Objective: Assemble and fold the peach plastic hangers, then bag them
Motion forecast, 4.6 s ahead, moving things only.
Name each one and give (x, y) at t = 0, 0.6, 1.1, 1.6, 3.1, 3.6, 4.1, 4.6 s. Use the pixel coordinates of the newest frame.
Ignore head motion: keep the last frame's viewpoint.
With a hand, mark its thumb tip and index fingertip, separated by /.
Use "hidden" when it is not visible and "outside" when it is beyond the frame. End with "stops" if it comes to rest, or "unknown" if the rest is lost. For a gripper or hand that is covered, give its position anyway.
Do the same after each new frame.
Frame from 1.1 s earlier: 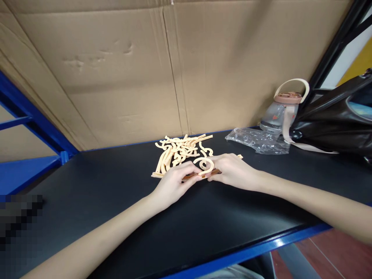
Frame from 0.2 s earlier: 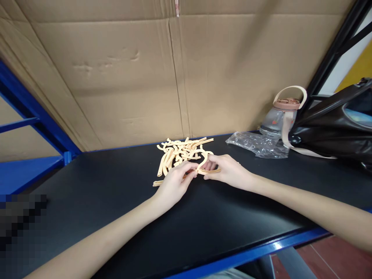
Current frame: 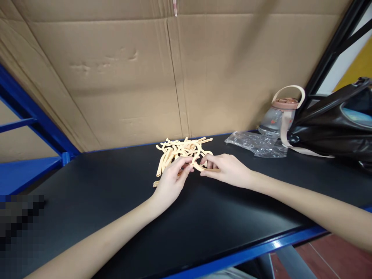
peach plastic hanger body with hook: (196, 165) (199, 145) (205, 139) (211, 131) (218, 164) (217, 165) (219, 168) (218, 169)
peach notched hanger end piece: (203, 167) (203, 167) (204, 163) (198, 164) (195, 167) (195, 167) (193, 166) (176, 166)
left hand: (192, 166)/(197, 162) (190, 168)/(193, 152) (207, 192)/(213, 177) (194, 175)/(193, 172) (192, 184)/(193, 188) (176, 169)/(190, 167) (187, 171)/(188, 174) (182, 156)/(183, 165)
right hand: (202, 173)/(204, 169) (202, 159)/(209, 168) (206, 152)/(212, 159) (213, 144)/(212, 140) (220, 170)/(226, 166) (212, 159)/(223, 160) (194, 191)/(190, 182) (194, 189)/(191, 186)

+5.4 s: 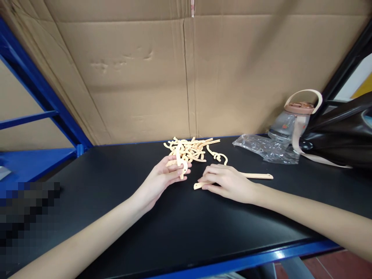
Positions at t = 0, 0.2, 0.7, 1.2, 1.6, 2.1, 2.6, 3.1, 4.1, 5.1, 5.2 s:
peach plastic hanger body with hook: (227, 171) (227, 171) (227, 171) (227, 171) (227, 171) (228, 170) (228, 170) (235, 168) stops
peach notched hanger end piece: (181, 161) (176, 160) (168, 174) (174, 159) (180, 171) (184, 173) (182, 173) (186, 172) (185, 175) (190, 174) (190, 174)
left hand: (186, 170)/(183, 159) (185, 167)/(181, 153) (176, 163)/(178, 166) (179, 162)/(185, 162) (190, 166)/(188, 162) (195, 176)/(192, 176) (190, 164)/(193, 179) (197, 181)/(194, 180) (198, 188)/(193, 189) (200, 186)/(193, 187) (201, 186)/(193, 187)
right hand: (203, 186)/(200, 186) (203, 187)/(200, 186) (203, 187)/(200, 187) (203, 188)/(200, 188) (203, 188)/(202, 188) (204, 189)/(205, 188) (203, 192)/(205, 191) (205, 188)/(207, 187) (203, 190)/(205, 192) stops

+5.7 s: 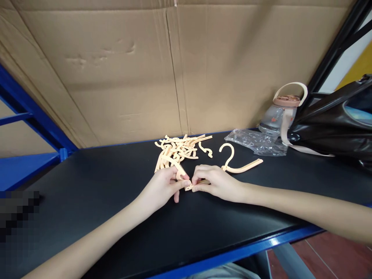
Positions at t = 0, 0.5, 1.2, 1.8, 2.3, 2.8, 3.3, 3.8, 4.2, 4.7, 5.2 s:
peach notched hanger end piece: (180, 171) (175, 174) (174, 176) (180, 176) (175, 169) (169, 172) (167, 176) (168, 179) (169, 181) (171, 183) (171, 184)
left hand: (192, 182)/(187, 183) (189, 185)/(187, 187) (187, 190)/(184, 191) (190, 190)/(184, 191) (187, 175)/(184, 179) (186, 177)/(185, 180) (185, 183)/(185, 189) (186, 188)/(189, 193) (185, 192)/(192, 190) (187, 197)/(192, 199) (188, 196)/(192, 198)

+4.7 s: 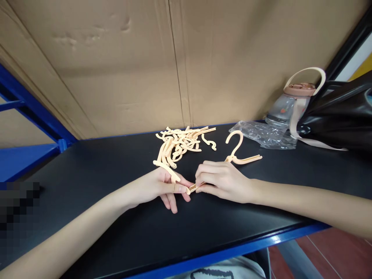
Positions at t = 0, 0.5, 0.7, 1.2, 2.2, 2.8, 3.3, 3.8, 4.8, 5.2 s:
peach plastic hanger body with hook: (230, 159) (230, 160) (233, 160) (235, 160) (236, 161) (238, 156) (235, 160) (236, 161) (235, 158) (232, 158)
peach notched hanger end piece: (173, 176) (173, 177) (174, 176) (175, 175) (174, 177) (171, 168) (175, 176) (177, 178) (174, 169) (171, 162)
left hand: (190, 191)/(195, 192) (191, 190)/(195, 191) (194, 187)/(196, 188) (194, 184)/(194, 188) (195, 179)/(193, 189) (188, 177)/(192, 171) (191, 192)/(197, 188) (193, 193)/(197, 193) (193, 174)/(195, 174) (191, 169)/(192, 160)
right hand: (197, 188)/(200, 190) (197, 189)/(199, 191) (199, 186)/(200, 189) (198, 185)/(200, 187) (196, 183)/(199, 185) (198, 178)/(201, 179) (200, 188)/(201, 189) (202, 188)/(205, 191) (197, 175)/(201, 176) (197, 167)/(200, 160)

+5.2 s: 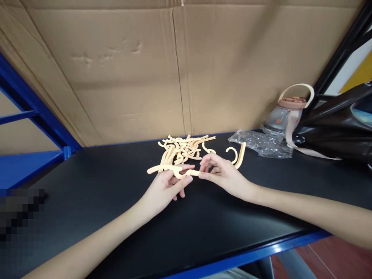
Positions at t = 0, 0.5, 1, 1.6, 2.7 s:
peach plastic hanger body with hook: (231, 167) (223, 174) (207, 164) (194, 146) (181, 180)
peach notched hanger end piece: (174, 170) (169, 169) (152, 147) (131, 142) (95, 224)
left hand: (193, 177)/(193, 168) (193, 178)/(191, 175) (172, 155)/(173, 152) (150, 148)/(152, 142) (191, 186)/(204, 174)
right hand: (199, 175)/(201, 168) (197, 187)/(196, 180) (213, 151)/(209, 138) (203, 164)/(204, 165) (204, 181)/(207, 192)

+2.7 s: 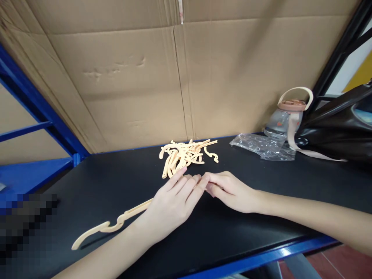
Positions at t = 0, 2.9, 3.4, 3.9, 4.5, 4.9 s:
peach plastic hanger body with hook: (185, 184) (183, 180) (183, 180) (183, 180) (177, 174) (165, 177)
peach notched hanger end piece: (105, 227) (128, 188) (128, 188) (128, 188) (124, 184) (109, 186)
peach notched hanger end piece: (212, 155) (257, 122) (242, 130) (227, 148) (217, 159) (223, 165)
right hand: (207, 185)/(210, 195) (256, 118)/(249, 117) (240, 127)/(233, 128) (222, 152)/(218, 146) (215, 156)/(215, 165) (214, 150)/(207, 164)

